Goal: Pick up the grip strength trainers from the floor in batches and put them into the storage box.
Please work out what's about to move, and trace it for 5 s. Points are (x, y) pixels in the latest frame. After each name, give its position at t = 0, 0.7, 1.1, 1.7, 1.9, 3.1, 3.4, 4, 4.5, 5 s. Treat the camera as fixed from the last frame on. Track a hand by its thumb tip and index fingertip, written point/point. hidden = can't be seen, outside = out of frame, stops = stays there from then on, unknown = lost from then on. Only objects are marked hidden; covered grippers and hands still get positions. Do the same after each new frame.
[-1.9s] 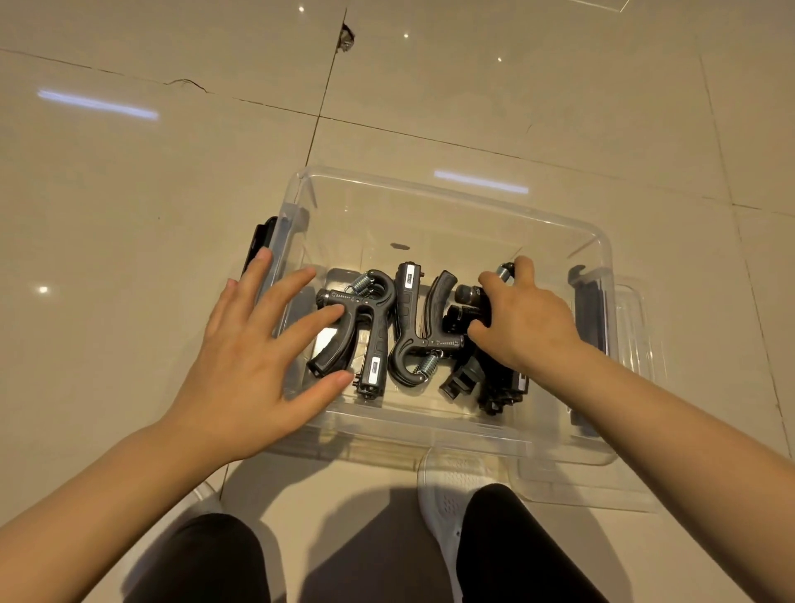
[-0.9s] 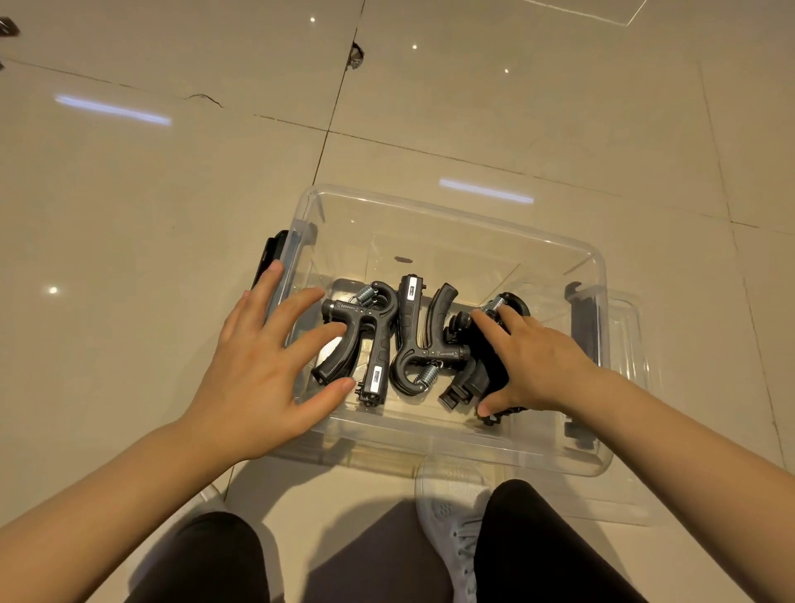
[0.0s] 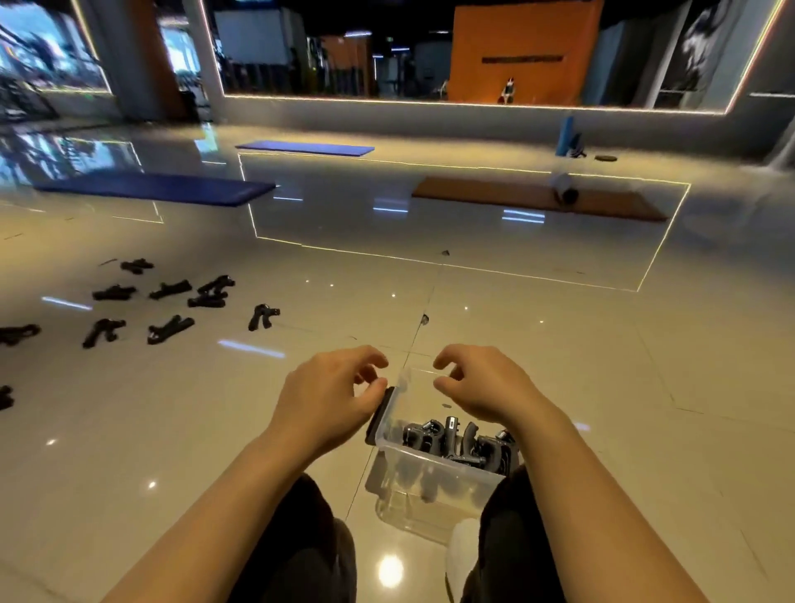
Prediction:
black grip strength trainer: (169, 329) (169, 329) (169, 329) (169, 329) (169, 329) (169, 329) (169, 329) (169, 329) (170, 331) (186, 338)
left hand: (390, 371)/(392, 355) (161, 363)/(160, 353) (120, 316)/(125, 306) (192, 277)/(198, 268) (157, 270)/(163, 260) (160, 269)/(163, 266) (119, 283)/(120, 281) (174, 306)/(173, 301) (187, 325)/(174, 314) (195, 342)/(203, 323)
right hand: (432, 376)/(429, 359) (248, 352)/(252, 345) (180, 308)/(184, 299) (217, 279)/(224, 269) (191, 277)/(200, 269) (196, 254)/(208, 256) (214, 274)/(224, 275) (244, 306)/(259, 305) (247, 325)/(265, 317) (245, 310)/(260, 305)

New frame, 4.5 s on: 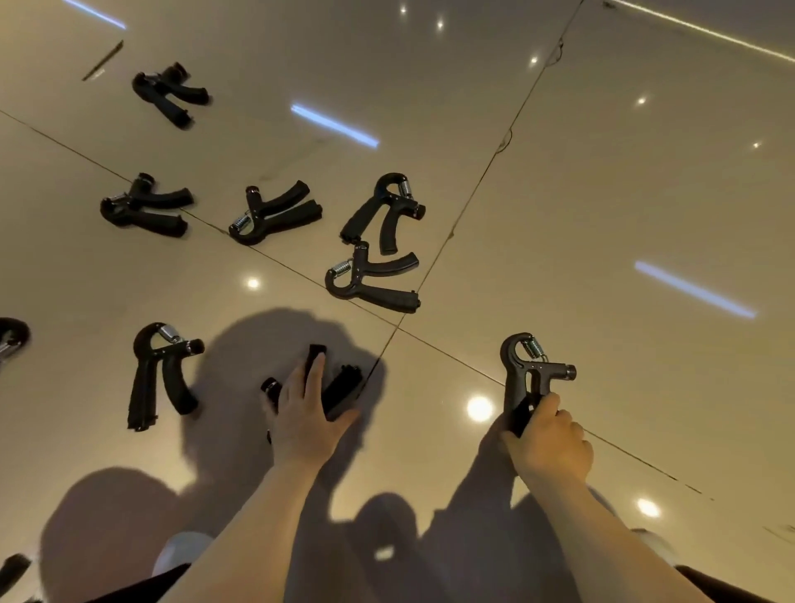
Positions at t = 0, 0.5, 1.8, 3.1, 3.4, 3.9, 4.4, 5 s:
black grip strength trainer: (530, 383) (533, 406) hidden hidden hidden hidden hidden hidden
black grip strength trainer: (311, 392) (355, 434) hidden hidden hidden hidden hidden hidden
left hand: (354, 402)/(314, 352) (395, 498)/(396, 410) unknown
right hand: (502, 425)/(546, 402) (538, 453)/(569, 419) unknown

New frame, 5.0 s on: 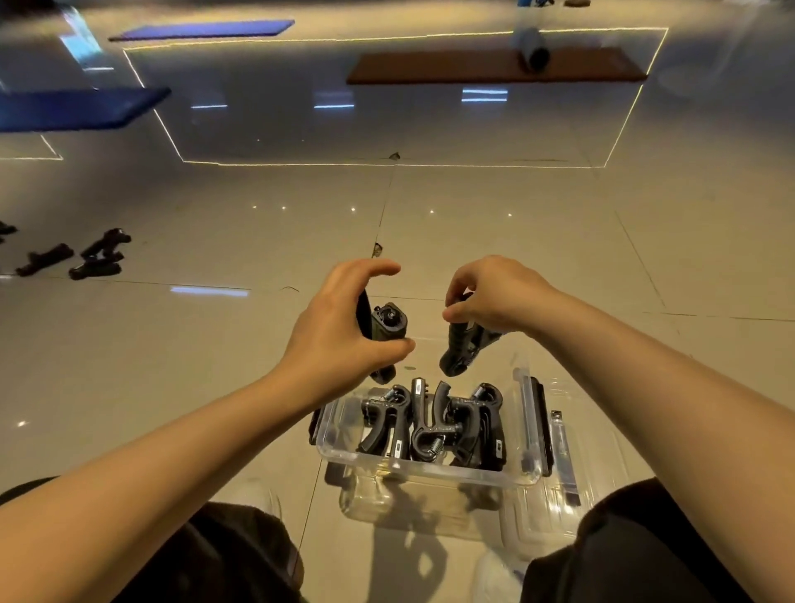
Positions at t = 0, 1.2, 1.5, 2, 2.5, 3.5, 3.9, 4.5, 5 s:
black grip strength trainer: (465, 342) (429, 399) (423, 411) (425, 417) (428, 421) (429, 415) stops
black grip strength trainer: (381, 333) (362, 407) (360, 405) (363, 403) (363, 401) (376, 383) (380, 411) stops
left hand: (415, 341)/(403, 265) (376, 426)/(383, 382) (378, 420)/(381, 376) (378, 419)/(381, 373) (378, 415)/(381, 373) (363, 403)/(348, 357) (359, 401)/(361, 373) (358, 401)/(361, 382) (367, 412)/(369, 387)
right hand: (438, 309)/(443, 302) (415, 369)/(422, 375) (405, 376)/(415, 378) (450, 429)/(430, 383) (453, 454)/(424, 412) (389, 399)/(377, 398) (392, 427)/(397, 434) (407, 439)/(399, 438) (438, 420)/(434, 410)

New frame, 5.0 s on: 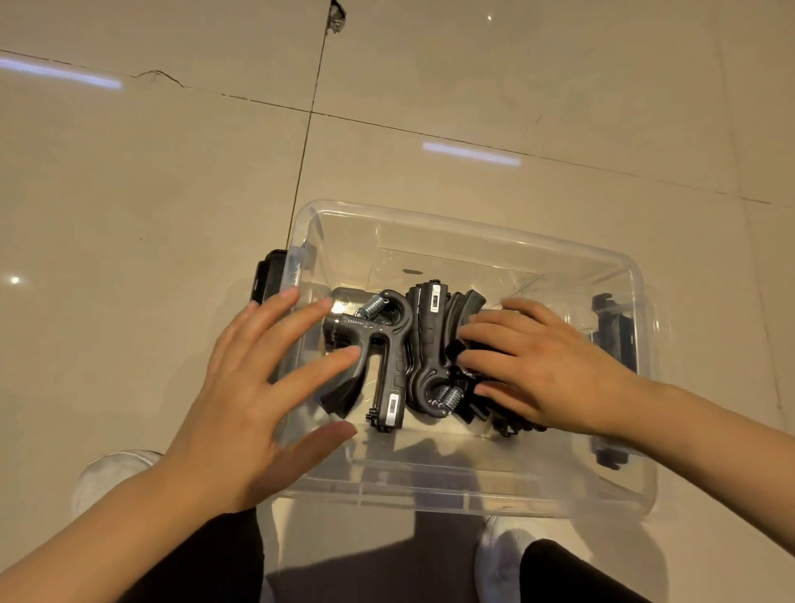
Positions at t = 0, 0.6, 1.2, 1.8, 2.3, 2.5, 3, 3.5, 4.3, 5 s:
left hand: (361, 410)/(360, 343) (378, 467)/(389, 401) unknown
right hand: (475, 384)/(463, 359) (571, 435)/(555, 424) unknown

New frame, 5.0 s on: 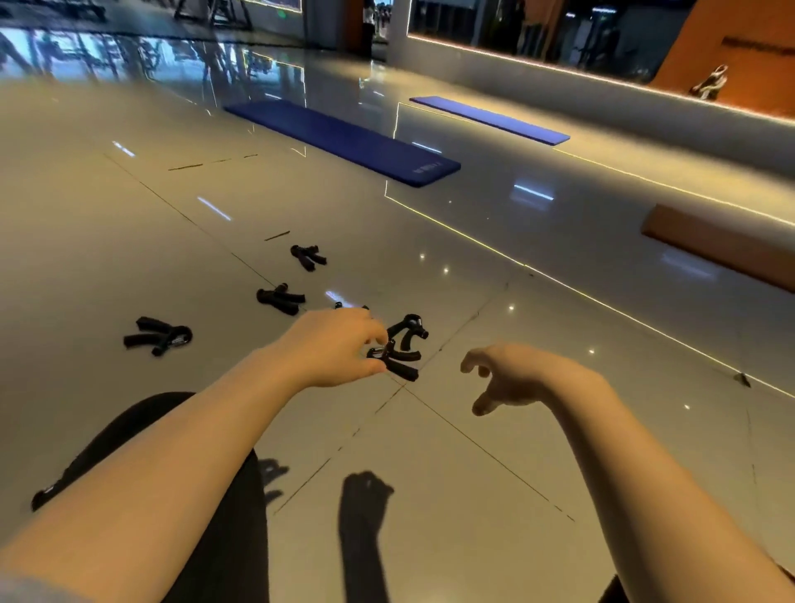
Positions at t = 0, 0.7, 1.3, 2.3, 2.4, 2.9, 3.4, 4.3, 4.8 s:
black grip strength trainer: (394, 359) (394, 359) (394, 359) (369, 389) (366, 392) (354, 409) (362, 358) (436, 361) (557, 455)
black grip strength trainer: (407, 329) (407, 329) (407, 329) (409, 328) (408, 328) (427, 369) (424, 353) (521, 378) (681, 544)
left hand: (393, 356)/(396, 331) (406, 324)/(411, 311) (405, 357)/(403, 339) (390, 404)/(399, 371) (388, 406)/(399, 374) (375, 444)/(394, 405) (390, 371)/(382, 322) (469, 398)/(475, 344) (595, 511)/(606, 452)
right hand: (472, 408)/(458, 362) (466, 383)/(468, 361) (449, 374)/(442, 365) (400, 341)/(379, 326) (396, 342)/(377, 329) (410, 388)/(397, 359) (412, 374)/(401, 324) (501, 435)/(485, 353) (639, 580)/(652, 466)

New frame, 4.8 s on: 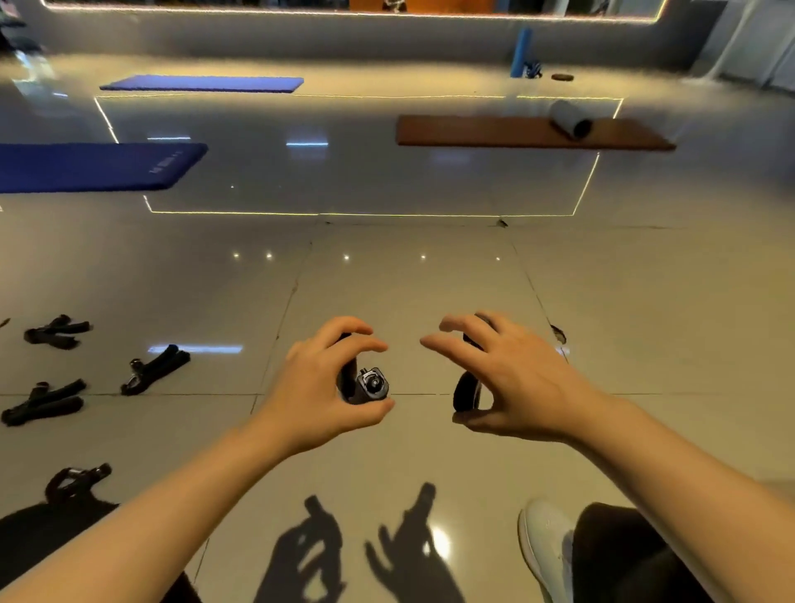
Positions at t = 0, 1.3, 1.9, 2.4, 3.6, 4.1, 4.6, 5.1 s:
black grip strength trainer: (360, 377) (650, 530) (703, 560) outside outside outside outside outside
black grip strength trainer: (468, 377) outside outside outside outside outside outside outside
left hand: (396, 403)/(390, 349) (676, 589)/(708, 532) outside/(759, 538) outside outside outside outside outside
right hand: (456, 423)/(424, 337) outside/(733, 514) outside outside outside outside outside outside

